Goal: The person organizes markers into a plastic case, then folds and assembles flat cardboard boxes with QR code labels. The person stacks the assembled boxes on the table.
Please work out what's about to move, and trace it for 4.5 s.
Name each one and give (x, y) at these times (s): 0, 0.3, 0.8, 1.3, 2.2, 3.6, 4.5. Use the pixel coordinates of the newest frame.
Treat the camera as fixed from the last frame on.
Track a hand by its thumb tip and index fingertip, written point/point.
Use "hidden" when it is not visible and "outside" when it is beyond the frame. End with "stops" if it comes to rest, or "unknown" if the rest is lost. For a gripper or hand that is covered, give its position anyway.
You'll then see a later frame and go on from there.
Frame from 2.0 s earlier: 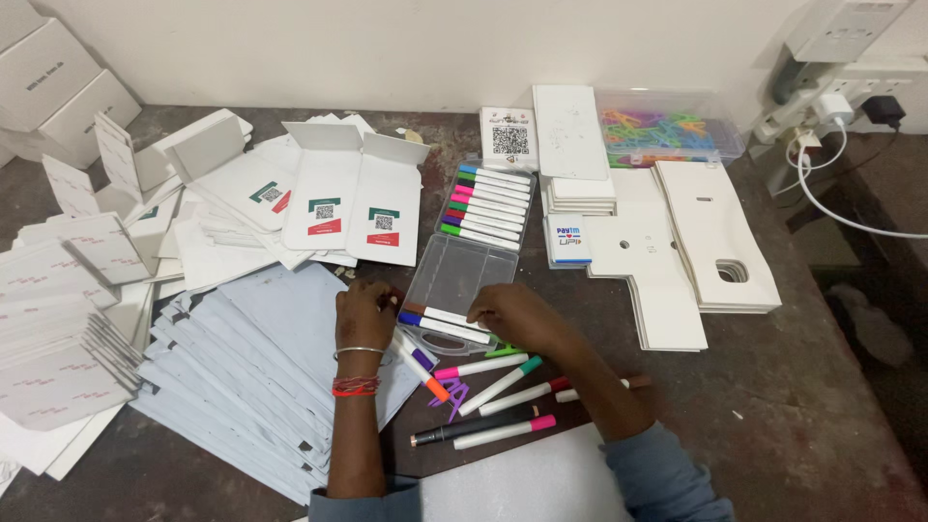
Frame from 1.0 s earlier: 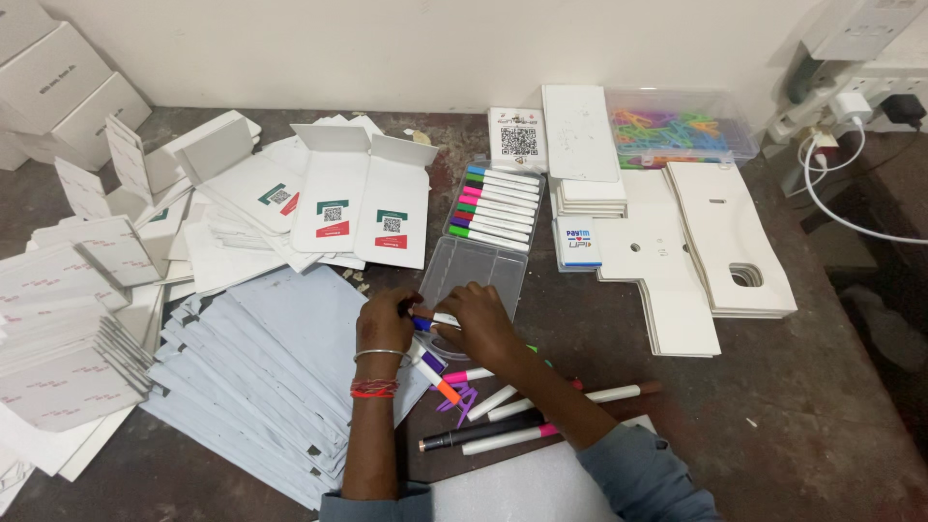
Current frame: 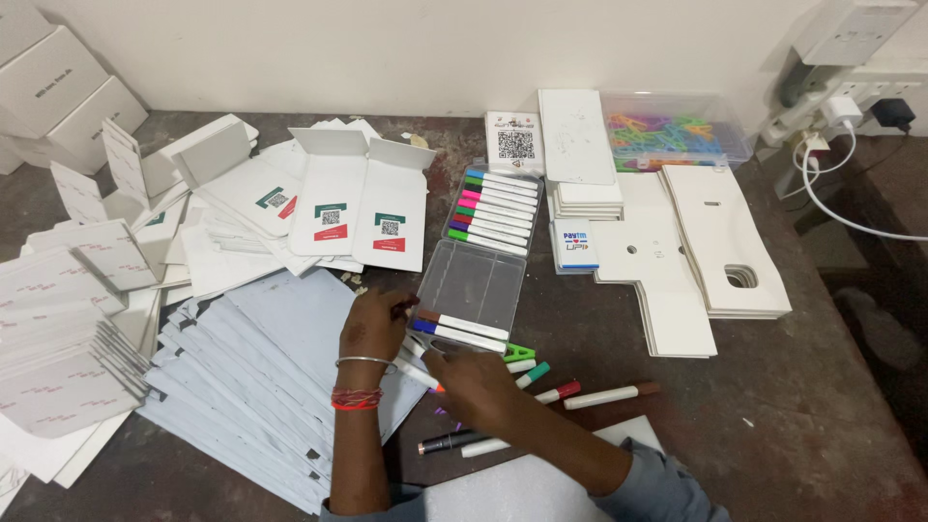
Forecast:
white marker with orange cap: (419, 376) (463, 315) (460, 276) (460, 304) (467, 316) stops
white marker with purple cap: (415, 347) (415, 347) (415, 347) (415, 347) (415, 347) (430, 317) (466, 298)
left hand: (403, 311)/(412, 298) (451, 325)/(457, 324) (473, 290)/(474, 282) (413, 295)/(416, 283) (420, 310)/(427, 302) (404, 301)/(408, 309) (414, 301)/(416, 284)
right hand: (436, 400)/(435, 364) (480, 316)/(475, 299) (481, 306)/(482, 280) (485, 324)/(484, 306) (503, 315)/(496, 313) (463, 318)/(451, 300) (481, 307)/(476, 296)

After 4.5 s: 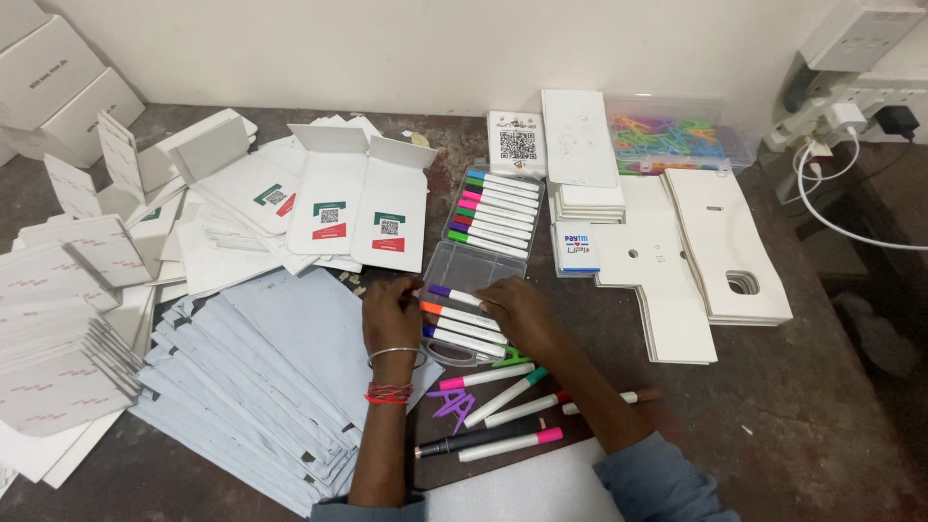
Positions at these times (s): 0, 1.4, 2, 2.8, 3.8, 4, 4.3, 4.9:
white marker with pink cap: (487, 376) (450, 384) (476, 331) (470, 280) (466, 294) stops
left hand: (413, 299)/(415, 282) (410, 324)/(425, 290) (443, 304)/(453, 297) (416, 291)/(419, 270) (422, 299)/(426, 285) (422, 301)/(428, 288) (421, 307)/(427, 289) (423, 316)/(431, 288)
right hand: (481, 307)/(475, 295) (475, 381)/(465, 378) (475, 347)/(478, 325) (501, 298)/(498, 278) (498, 302)/(493, 295) (498, 302)/(491, 297) (499, 304)/(486, 298) (499, 369)/(491, 365)

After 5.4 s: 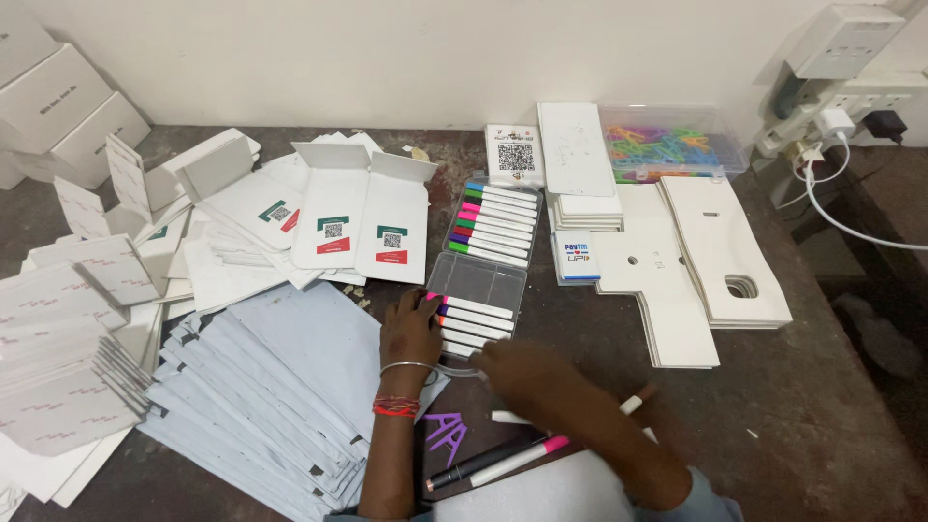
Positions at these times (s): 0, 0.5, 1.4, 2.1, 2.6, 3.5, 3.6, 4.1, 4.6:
white marker with teal cap: (490, 325) (475, 277) (478, 295) (473, 293) (478, 295) stops
white marker with red cap: (515, 418) (515, 418) (515, 418) (515, 418) (515, 418) (515, 418) (515, 418) (506, 415) (526, 270)
left hand: (432, 326)/(437, 300) (422, 310)/(422, 273) (432, 320)/(438, 290) (437, 316)/(446, 287) (433, 315)/(434, 286) (424, 321)/(423, 300) (423, 321)/(425, 300) (429, 315)/(431, 301) (453, 292)/(463, 283)
right hand: (484, 383)/(474, 363) (508, 285)/(503, 271) (505, 304)/(500, 296) (522, 304)/(502, 298) (522, 301)/(511, 295) (522, 301)/(517, 290) (523, 300)/(518, 290) (509, 434)/(504, 411) (539, 281)/(541, 262)

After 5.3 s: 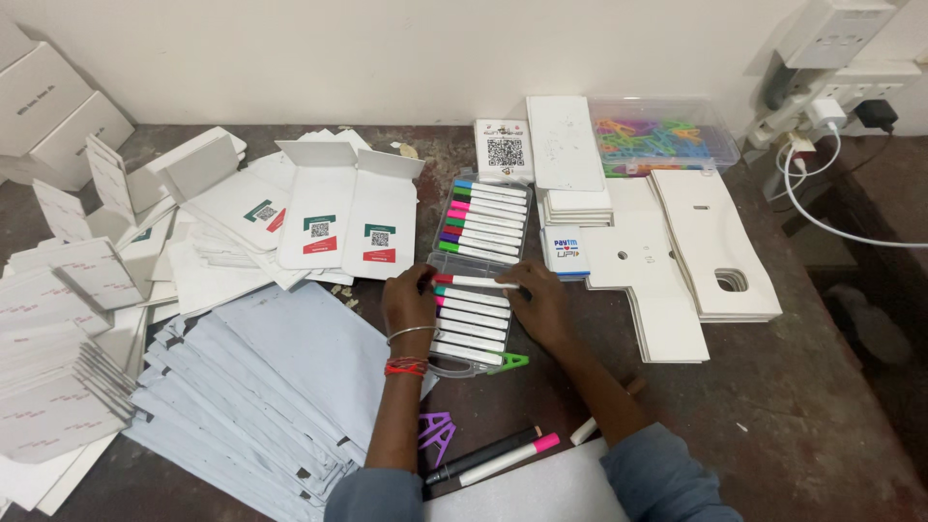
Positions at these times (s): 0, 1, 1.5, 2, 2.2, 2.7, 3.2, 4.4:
white marker with brown cap: (589, 428) (589, 428) (589, 428) (589, 428) (589, 428) (617, 437) (602, 397) (482, 248)
white marker with pink cap: (509, 460) (509, 460) (509, 460) (509, 460) (509, 460) (537, 451) (531, 407) (521, 421)
black marker: (483, 455) (483, 455) (483, 455) (483, 455) (483, 455) (532, 443) hidden (489, 426)
left hand: (428, 283)/(433, 271) (433, 284)/(434, 273) (435, 286)/(436, 272) (439, 289)/(441, 282) (440, 295)/(441, 286) (533, 442)/(525, 416) (528, 399)/(525, 374) (444, 273)/(441, 263)
right hand: (506, 293)/(499, 278) (510, 291)/(501, 280) (509, 295)/(494, 285) (510, 298)/(494, 291) (513, 301)/(494, 292) (563, 383)/(557, 376) (595, 393)/(582, 386) (480, 256)/(476, 225)

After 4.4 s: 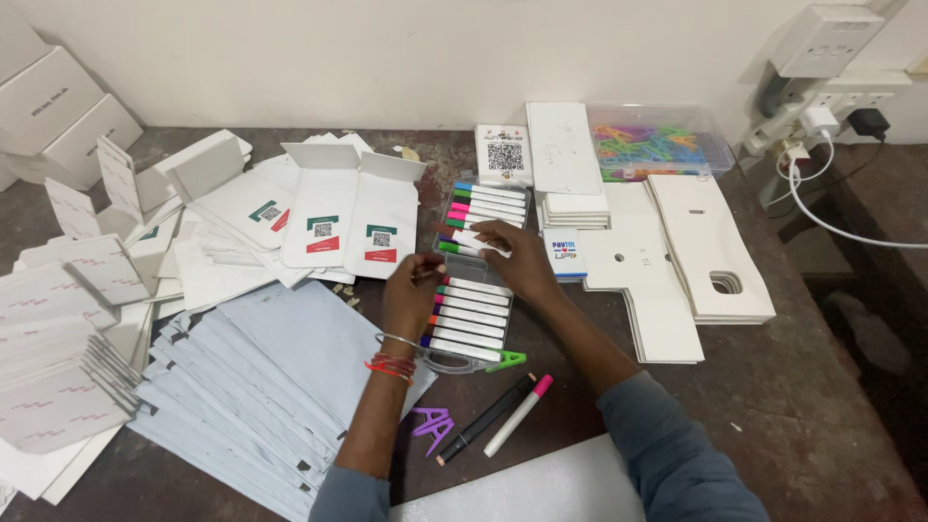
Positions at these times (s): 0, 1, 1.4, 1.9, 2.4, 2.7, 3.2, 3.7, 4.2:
white marker with brown cap: (478, 242) (474, 275) stops
white marker with pink cap: (518, 416) (518, 416) (518, 416) (518, 416) (515, 406) (526, 362) (472, 268) stops
left hand: (442, 269)/(439, 260) (424, 278)/(431, 266) (426, 280)/(434, 270) (430, 281)/(433, 263) (518, 353)/(524, 343) (538, 356)/(530, 338) (439, 277)/(434, 255) (429, 283)/(439, 255) (437, 273)/(442, 263)
right hand: (478, 253)/(474, 222) (512, 280)/(502, 273) (515, 293)/(499, 284) (523, 320)/(514, 314) (554, 372)/(546, 367) (542, 322)/(539, 312) (510, 285)/(510, 271) (505, 272)/(501, 266) (515, 279)/(498, 271)

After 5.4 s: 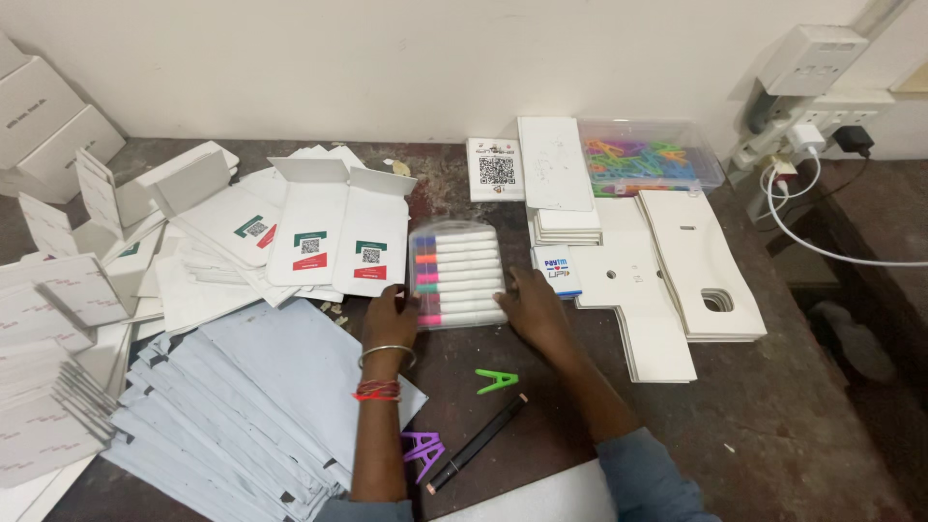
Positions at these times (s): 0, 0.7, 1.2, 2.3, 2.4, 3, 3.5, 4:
clear plastic marker case: (458, 277) (463, 294) (465, 297) (478, 280) (478, 268) (471, 186) (483, 161) (486, 162)
left hand: (416, 294)/(404, 287) (428, 280)/(411, 254) (436, 288)/(417, 260) (438, 306)/(438, 271) (436, 304)/(444, 266) (440, 205)/(448, 187) (463, 205)/(465, 193) (465, 234)/(462, 213)
right hand: (498, 296)/(511, 277) (503, 296)/(505, 264) (507, 282)/(512, 245) (522, 293)/(517, 235) (524, 286)/(511, 245) (508, 210)/(496, 195) (483, 213)/(475, 190) (472, 239)/(471, 208)

